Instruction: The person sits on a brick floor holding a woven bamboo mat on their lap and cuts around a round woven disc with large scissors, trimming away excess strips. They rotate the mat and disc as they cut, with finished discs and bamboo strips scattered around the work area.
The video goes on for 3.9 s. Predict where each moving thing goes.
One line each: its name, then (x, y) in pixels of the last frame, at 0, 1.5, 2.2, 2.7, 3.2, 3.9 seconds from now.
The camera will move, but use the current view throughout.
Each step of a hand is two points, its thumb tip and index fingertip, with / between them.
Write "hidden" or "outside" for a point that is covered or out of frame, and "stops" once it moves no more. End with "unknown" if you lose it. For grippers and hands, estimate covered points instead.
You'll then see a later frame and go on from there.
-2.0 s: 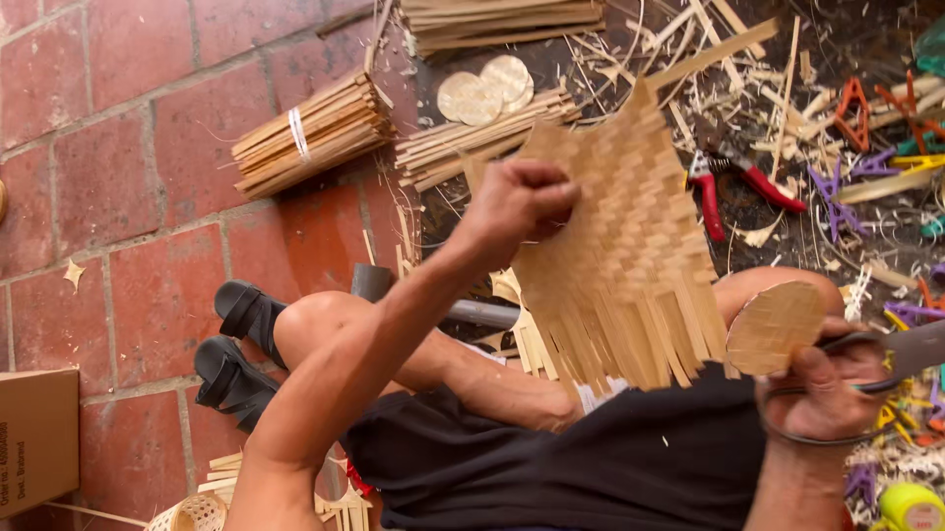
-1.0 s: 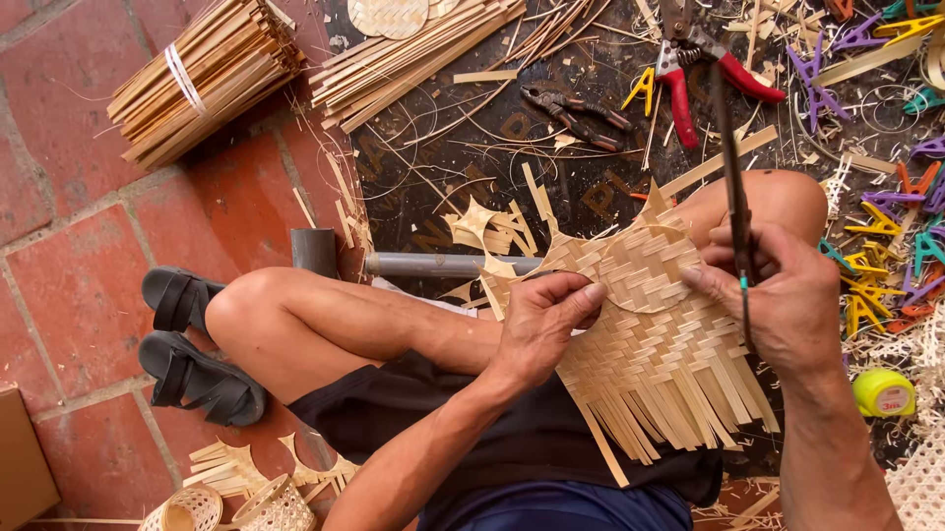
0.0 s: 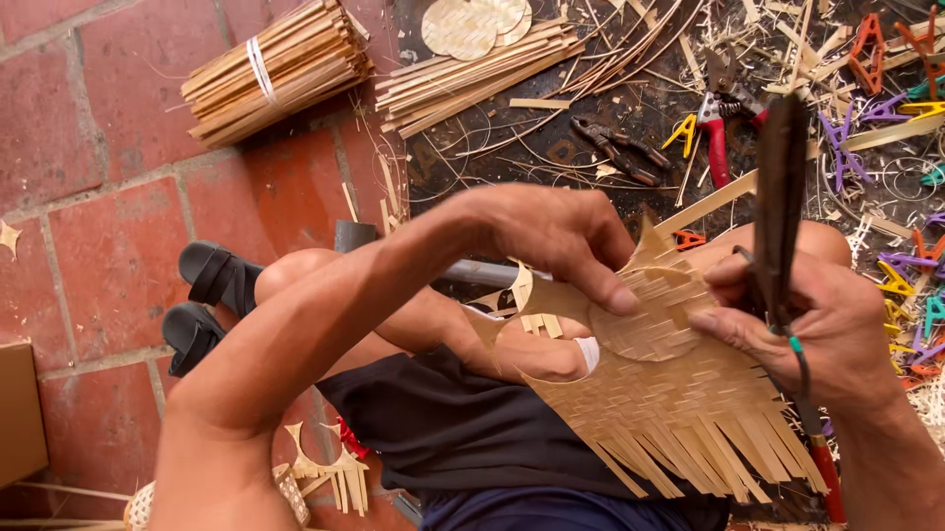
large dark scissors: (777, 243) (626, 250) (584, 270) (592, 264) (594, 287) (582, 300)
fringed woven bamboo mat: (679, 383) (545, 72) (642, 132) (664, 135) (660, 158) (681, 180)
round woven template disc: (650, 313) (445, 164) (525, 221) (532, 219) (529, 225) (525, 249)
left hand: (626, 310)/(624, 305) (435, 168)/(457, 143) (518, 235)/(520, 208) (522, 233)/(527, 208) (520, 236)/(524, 211) (517, 261)/(514, 230)
right hand: (697, 317)/(712, 275) (589, 301)/(591, 272) (550, 319)/(544, 269) (554, 316)/(542, 288) (566, 328)/(558, 318) (554, 342)/(555, 311)

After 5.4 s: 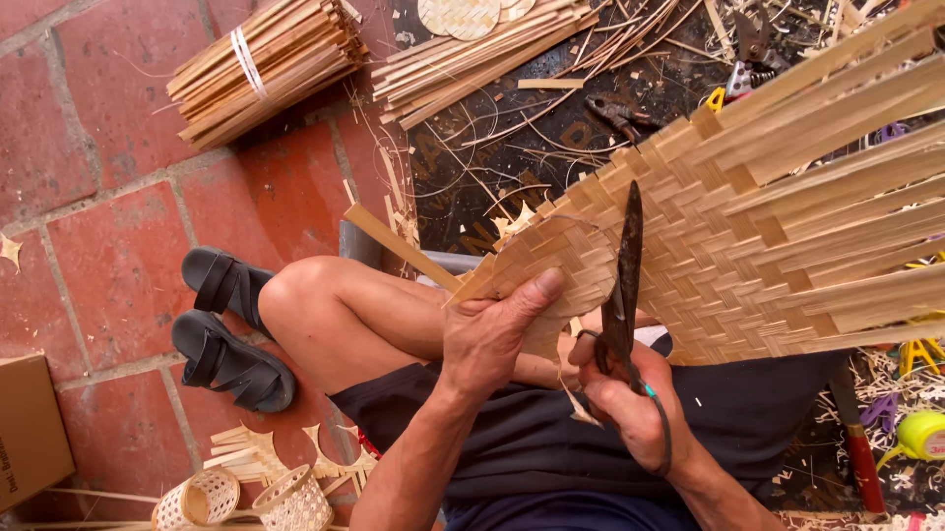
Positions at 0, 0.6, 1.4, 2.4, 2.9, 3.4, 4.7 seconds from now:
large dark scissors: (620, 317) (642, 335) (654, 340) (695, 338) (691, 333) (694, 335) (695, 364)
fringed woven bamboo mat: (746, 243) (756, 278) (763, 296) (795, 329) (782, 332) (779, 314) (625, 249)
round woven template disc: (558, 268) (573, 296) (579, 311) (613, 332) (609, 339) (607, 343) (607, 393)
left hand: (549, 280)/(556, 251) (563, 307)/(571, 279) (564, 322)/(578, 293) (606, 343)/(618, 323) (601, 343)/(617, 312) (599, 351)/(617, 320) (592, 408)/(609, 367)
right hand: (595, 388)/(572, 363) (635, 408)/(604, 366) (659, 411)/(637, 375) (708, 416)/(684, 355) (703, 406)/(678, 354) (721, 406)/(683, 350) (756, 399)/(757, 354)

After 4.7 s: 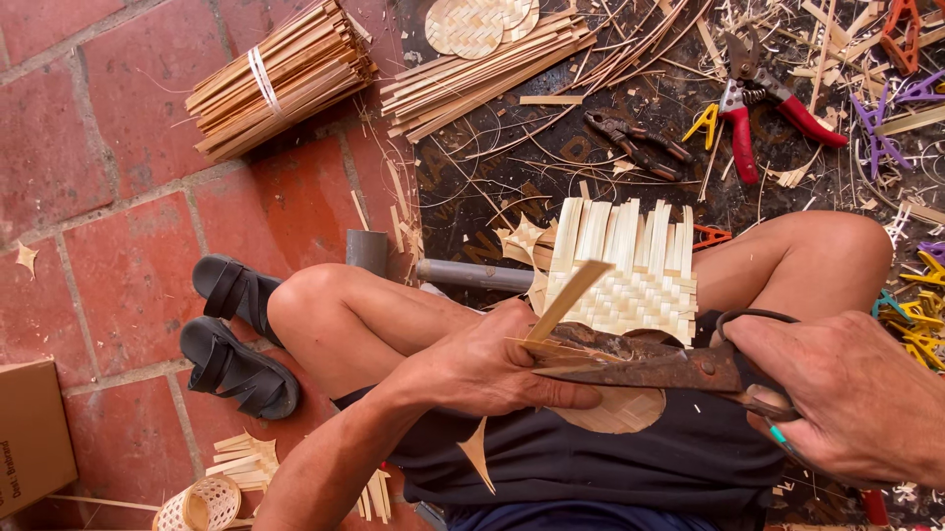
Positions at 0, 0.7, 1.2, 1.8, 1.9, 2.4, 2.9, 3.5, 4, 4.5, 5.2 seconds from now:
large dark scissors: (694, 369) (679, 281) (748, 230) (691, 222) (678, 220) (603, 284) (617, 285) (629, 290) (644, 294) (650, 303) (658, 301)
round woven template disc: (605, 391) (559, 324) (606, 292) (538, 225) (531, 225) (505, 228) (546, 247) (550, 261) (567, 268) (572, 277) (575, 293)
left hand: (591, 405)/(607, 366) (569, 332)/(565, 329) (525, 230)/(593, 240) (547, 223)/(551, 215) (531, 216)/(535, 207) (506, 217)/(500, 197) (552, 239)/(551, 218) (563, 254)/(572, 234) (578, 265)/(590, 242) (585, 280)/(598, 262) (587, 299)/(600, 279)
right hand: (755, 404)/(754, 358) (660, 343)/(655, 282) (659, 294)/(675, 251) (563, 248)/(591, 231) (554, 248)/(580, 224) (572, 326)/(571, 285) (589, 328)/(586, 301) (610, 339)/(604, 316) (624, 348)/(628, 332) (641, 357)/(620, 325) (662, 357)/(638, 321)

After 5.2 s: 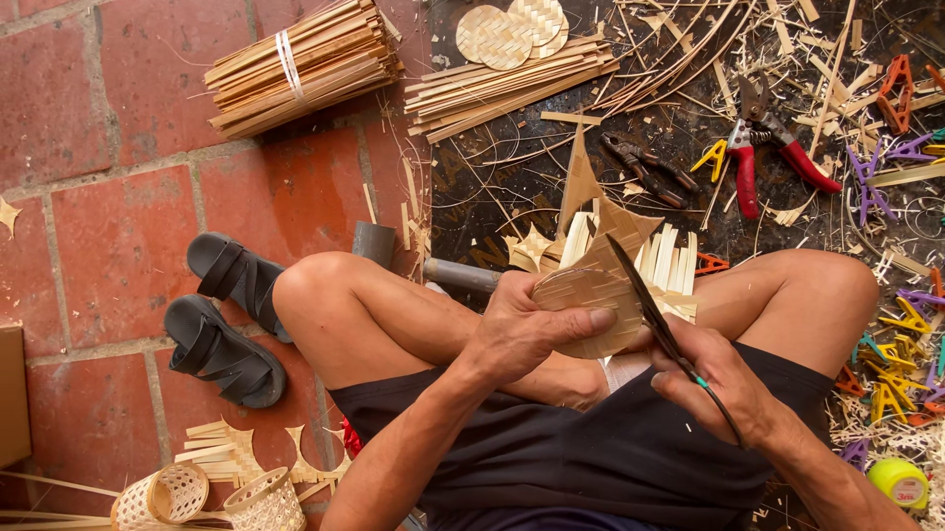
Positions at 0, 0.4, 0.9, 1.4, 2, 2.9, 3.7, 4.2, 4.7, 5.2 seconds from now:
large dark scissors: (660, 327) (661, 329) (659, 336) (659, 341) (650, 337) (649, 334) (649, 339) (700, 265) (656, 236) (795, 268)
round woven template disc: (588, 311) (584, 320) (580, 331) (579, 338) (567, 334) (564, 327) (555, 336) (554, 290) (573, 284) (680, 315)
round woven bamboo disc: hidden hidden hidden hidden hidden (566, 333) (554, 351) (556, 293) (548, 246) (495, 56)
left hand: (600, 318)/(613, 300) (600, 331)/(613, 308) (597, 346)/(606, 331) (592, 355)/(600, 332) (572, 359)/(588, 322) (560, 336)/(580, 297) (556, 346)/(580, 308) (562, 293)/(559, 270) (538, 231)/(542, 228) (540, 215)/(522, 234)
right hand: (661, 382)/(639, 344) (666, 380)/(653, 352) (671, 383)/(643, 333) (667, 386)/(639, 324) (662, 365)/(635, 331) (650, 376)/(626, 331) (666, 379)/(635, 329) (643, 314)/(637, 289) (604, 275)/(615, 251) (720, 309)/(730, 290)

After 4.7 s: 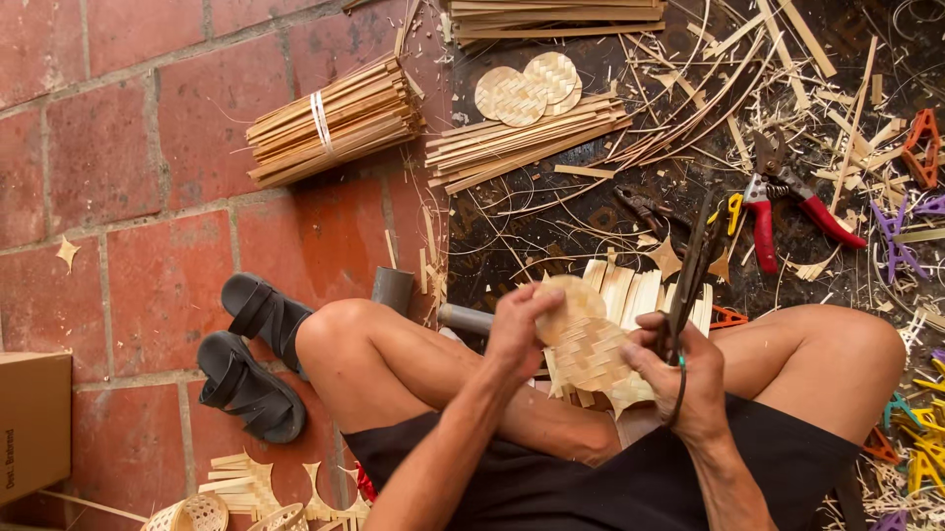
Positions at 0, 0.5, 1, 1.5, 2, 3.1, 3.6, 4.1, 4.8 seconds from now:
large dark scissors: (681, 310) (834, 349) (792, 355) (767, 373) (793, 375) (707, 367) (703, 363) (689, 364) (866, 492)
fringed woven bamboo mat: (628, 324) (628, 324) (665, 331) (661, 342) (668, 356) (702, 370) (705, 373) (703, 373) (664, 263)
round woven template disc: (594, 354) (709, 389) (695, 390) (689, 398) (699, 399) (656, 403) (657, 406) (651, 405) (616, 320)
round woven bamboo disc: (569, 310) (519, 131) stops
left hand: (558, 297)/(563, 292) (561, 279)/(543, 296) (611, 330)/(612, 322) (592, 318)/(587, 289) (618, 343)/(624, 353) (626, 378)/(648, 396) (627, 380)/(649, 399) (639, 389)/(645, 399) (607, 317)/(613, 300)
right hand: (627, 347)/(638, 322) (752, 387)/(762, 366) (732, 393)/(738, 379) (719, 397)/(731, 383) (737, 397)/(747, 384) (678, 400)/(713, 384) (676, 403)/(711, 387) (673, 403)/(703, 396) (773, 446)/(798, 422)

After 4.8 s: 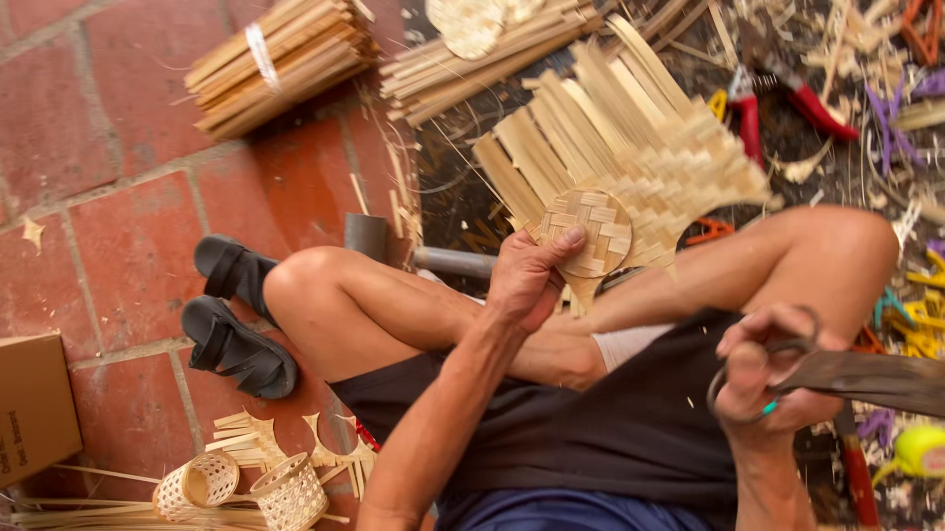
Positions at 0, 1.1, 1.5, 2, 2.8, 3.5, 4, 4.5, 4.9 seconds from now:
large dark scissors: (834, 373) (658, 319) (652, 334) (653, 331) (653, 335) (657, 331) (648, 337) (653, 335) (661, 335)
fringed woven bamboo mat: (628, 162) (659, 167) (667, 190) (677, 201) (691, 229) (696, 235) (698, 248) (695, 260) (696, 262)
round woven template disc: (585, 233) (613, 265) (613, 273) (610, 274) (604, 284) (601, 291) (588, 292) (584, 301) (590, 303)
left hand: (574, 229)/(582, 213) (597, 268)/(601, 250) (600, 279)/(605, 258) (599, 282)/(603, 261) (595, 287)/(603, 264) (593, 293)/(605, 273) (583, 295)/(594, 279) (581, 301)/(595, 279) (585, 303)/(599, 281)
right hand: (744, 340)/(770, 315) (629, 367)/(606, 318) (639, 371)/(606, 324) (635, 373)/(616, 360) (632, 383)/(602, 350) (653, 382)/(611, 349) (656, 388)/(613, 365) (646, 390)/(625, 366) (660, 389)/(628, 369)

